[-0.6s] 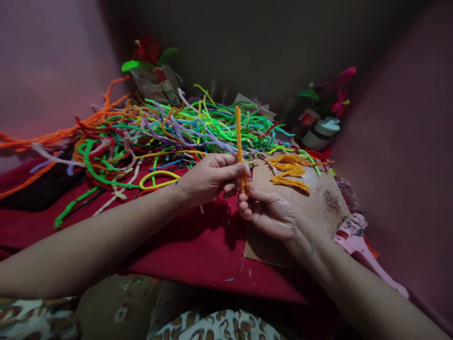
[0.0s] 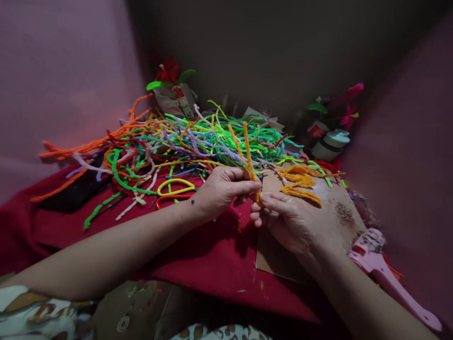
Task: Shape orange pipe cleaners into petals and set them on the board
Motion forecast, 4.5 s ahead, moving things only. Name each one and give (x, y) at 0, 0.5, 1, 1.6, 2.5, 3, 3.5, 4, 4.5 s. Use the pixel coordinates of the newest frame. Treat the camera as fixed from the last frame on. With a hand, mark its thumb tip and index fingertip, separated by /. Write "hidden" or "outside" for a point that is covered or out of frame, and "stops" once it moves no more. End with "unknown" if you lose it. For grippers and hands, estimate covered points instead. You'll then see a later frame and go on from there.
orange pipe cleaner: (253, 176) (254, 179) (255, 184) (257, 192) (260, 201) (265, 192) (257, 189) (257, 195) (256, 197)
left hand: (261, 187)/(259, 192) (262, 186)/(259, 191) (261, 187)/(248, 193) (255, 195)/(257, 201) (261, 200)/(265, 193) (266, 204)/(255, 210) (258, 191)/(252, 199) (259, 201)/(258, 202) (263, 208)/(257, 209)
right hand: (262, 199)/(257, 199) (257, 206)/(257, 203) (256, 197)/(254, 198) (258, 199)/(260, 205) (265, 205)/(260, 210) (266, 212)/(258, 214) (264, 205)/(261, 207) (268, 202)/(265, 203) (264, 211)/(269, 220)

